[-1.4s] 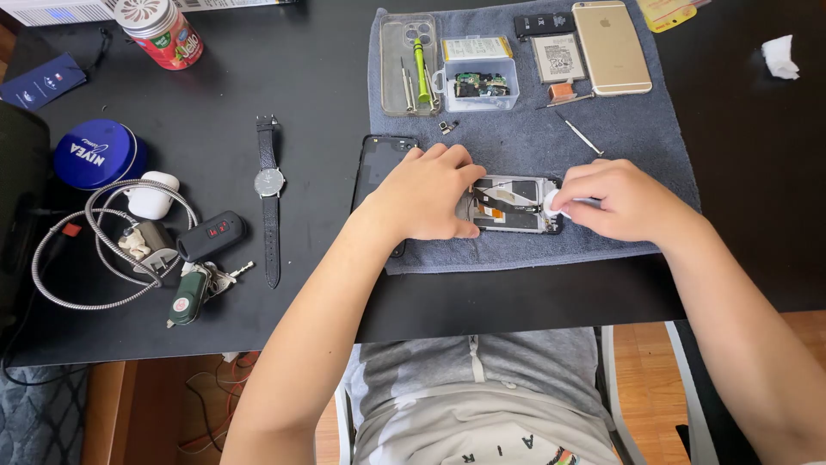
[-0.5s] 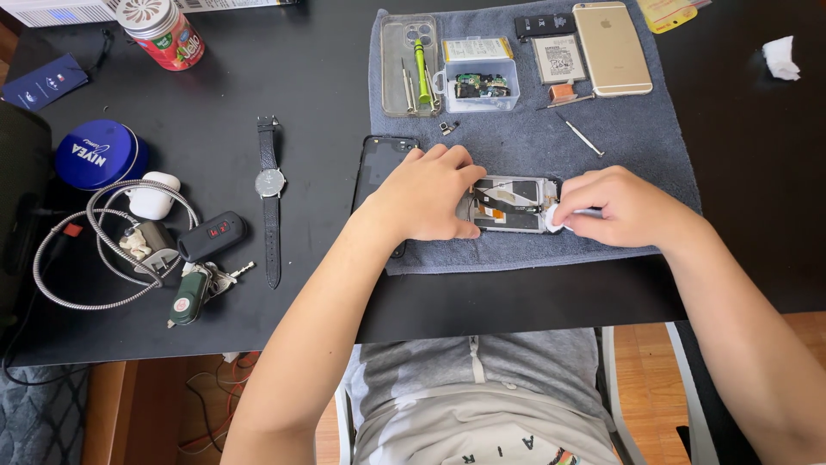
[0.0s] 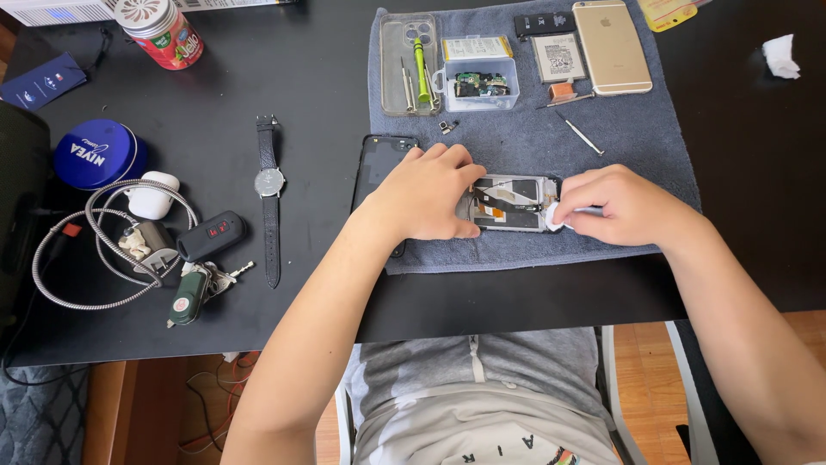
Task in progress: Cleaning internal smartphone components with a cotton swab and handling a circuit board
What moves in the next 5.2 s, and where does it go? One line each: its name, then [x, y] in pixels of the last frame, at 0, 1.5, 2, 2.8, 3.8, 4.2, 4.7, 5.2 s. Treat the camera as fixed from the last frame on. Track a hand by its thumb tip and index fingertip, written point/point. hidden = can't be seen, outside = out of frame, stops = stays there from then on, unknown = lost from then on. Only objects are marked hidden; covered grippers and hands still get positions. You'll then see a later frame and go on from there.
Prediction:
opened smartphone chassis: [506, 204] [503, 231] stops
white cotton wipe: [552, 217] [530, 241] [531, 220] [513, 236] [481, 240] [479, 253] [480, 248] [492, 206]
left hand: [476, 236]/[479, 177] [484, 211]/[468, 211] [484, 211]/[466, 216] [484, 212]/[466, 219] [480, 207]/[465, 218] stops
right hand: [566, 218]/[555, 228] [541, 244]/[534, 254] [542, 223]/[538, 233] [526, 241]/[519, 254] [492, 248]/[493, 258] [494, 260]/[491, 269] [492, 255]/[488, 263] [500, 222]/[496, 226]

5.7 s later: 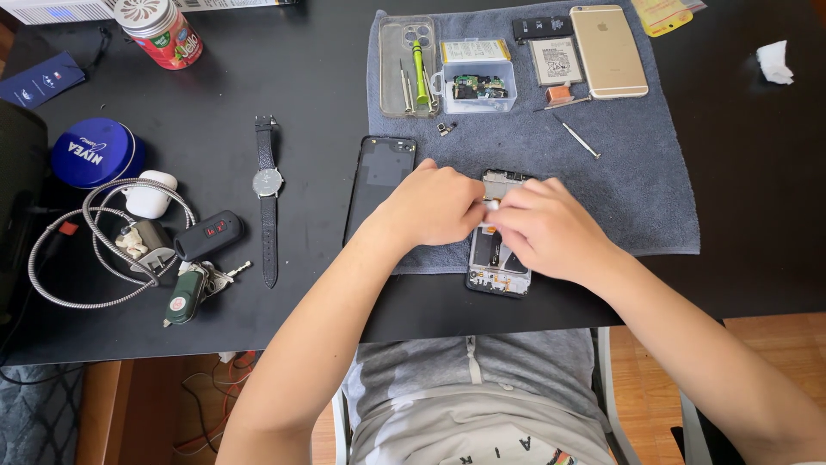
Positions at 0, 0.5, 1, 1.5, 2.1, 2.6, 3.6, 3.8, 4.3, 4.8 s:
white cotton wipe: [490, 209] [490, 223] [492, 234] [497, 248] [506, 240] [522, 255] [523, 214] [525, 222] [517, 198] [507, 210]
right hand: [498, 221]/[494, 230] [499, 229]/[504, 238] [504, 242]/[506, 249] [508, 254]/[514, 262] [519, 248]/[520, 258] [529, 261]/[529, 270] [536, 222]/[539, 232] [535, 231]/[538, 239] [527, 207]/[521, 211] [520, 218]/[511, 223]

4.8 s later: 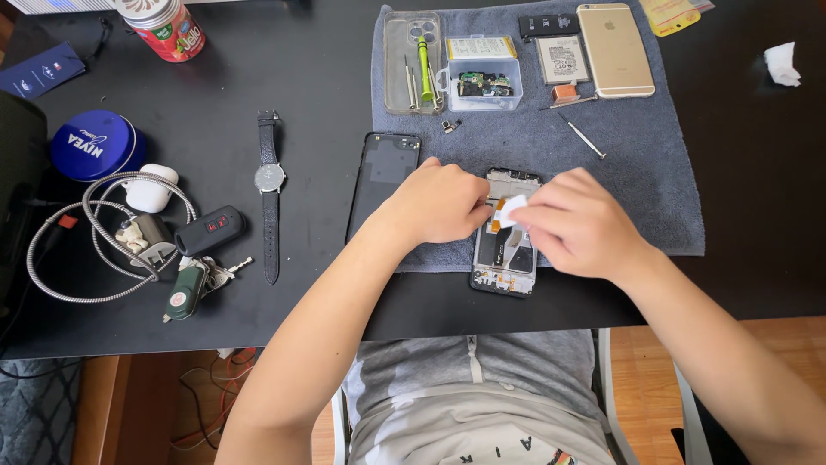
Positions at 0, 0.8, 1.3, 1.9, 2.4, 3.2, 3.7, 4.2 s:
white cotton wipe: [512, 209] [510, 213] [511, 208] [505, 212] [498, 226] [484, 247] [492, 243] [520, 266]
right hand: [525, 218]/[516, 223] [520, 223]/[526, 229] [520, 218]/[523, 223] [517, 220]/[518, 225] [508, 232]/[509, 241] [497, 258]/[493, 262] [505, 250]/[501, 259] [528, 272]/[533, 281]

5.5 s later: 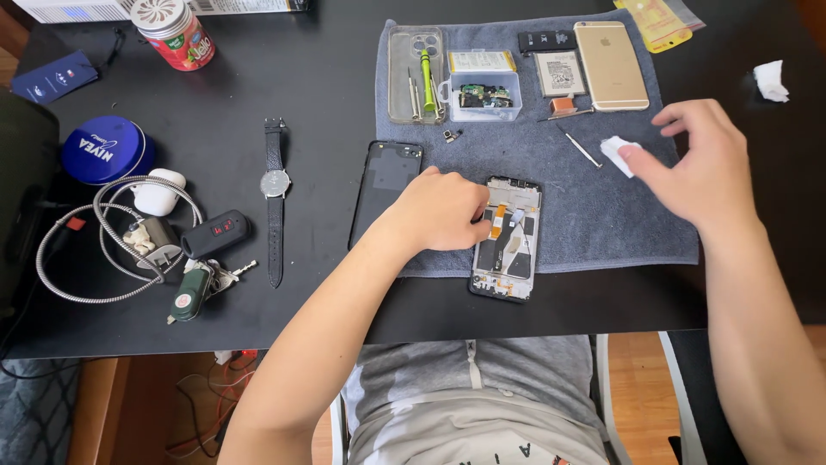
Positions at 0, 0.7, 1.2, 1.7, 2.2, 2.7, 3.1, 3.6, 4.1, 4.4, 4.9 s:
opened smartphone chassis: [506, 239] [506, 238] [501, 227] [491, 209] stops
white cotton wipe: [618, 154] [620, 154] [620, 154] [620, 154] [621, 147] [621, 153] [618, 152] [574, 178] [551, 192] [562, 191] [561, 196]
small circuit board: hidden hidden hidden hidden hidden hidden [492, 90] [516, 166] [534, 185] [539, 186] [548, 188]
left hand: [482, 222]/[463, 223] [482, 211]/[459, 214] [470, 196]/[452, 202] [455, 182]/[445, 189] [465, 84]/[478, 84] [481, 84]/[486, 80] [485, 85]/[485, 87] [495, 166]/[504, 155] [522, 195]/[554, 174] [538, 204]/[563, 172] [539, 206]/[556, 176]
right hand: [626, 154]/[654, 125] [651, 138]/[655, 124] [636, 149]/[638, 134] [627, 152]/[626, 136] [620, 175]/[633, 160] [621, 178]/[628, 154] [620, 175]/[634, 174] [577, 190]/[579, 162] [554, 200]/[570, 211] [566, 193]/[566, 175] [564, 191]/[565, 194]

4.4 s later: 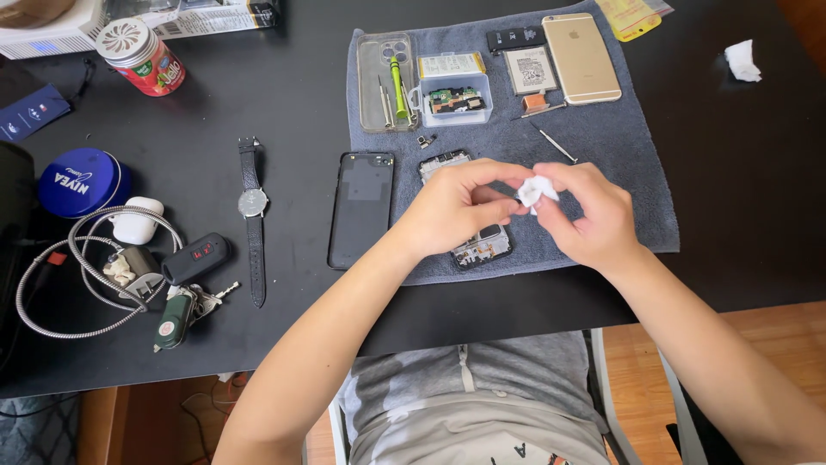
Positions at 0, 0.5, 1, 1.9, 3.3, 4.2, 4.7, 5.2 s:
white cotton wipe: [536, 191] [534, 197] [538, 206] [526, 206] [540, 190] [527, 198] stops
right hand: [540, 193]/[538, 176] [537, 191]/[538, 195] [552, 198]/[535, 203] [543, 195]/[526, 206] [555, 184]/[537, 186] [548, 191]/[526, 199] stops

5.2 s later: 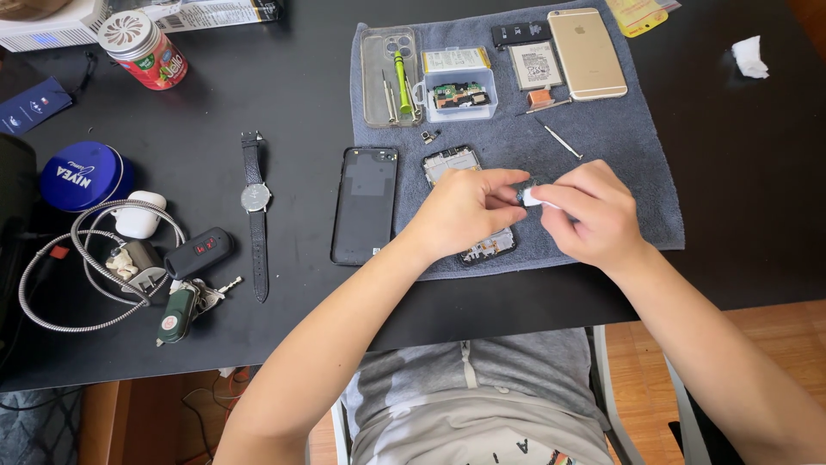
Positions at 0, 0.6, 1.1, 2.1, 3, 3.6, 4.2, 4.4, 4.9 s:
white cotton wipe: [533, 196] [527, 201] [547, 194] [537, 196] [557, 199] [559, 189] [562, 160] stops
small circuit board: [524, 192] [523, 194] [524, 193] [521, 195] [534, 187] [527, 178] [509, 176] [508, 193] [508, 206]
left hand: [517, 217]/[526, 178] [517, 217]/[530, 183] [514, 214]/[526, 180] [515, 219]/[524, 184] [532, 207]/[534, 171] [524, 199]/[531, 162] [498, 194]/[515, 159] [498, 210]/[517, 182] [500, 228]/[517, 198]
right hand: [556, 190]/[535, 199] [548, 194]/[532, 204] [564, 188]/[545, 191] [553, 188]/[537, 198] [548, 195]/[542, 180] [555, 184]/[549, 176] [565, 179]/[572, 124] [579, 162]/[584, 120] [530, 205]/[527, 200]

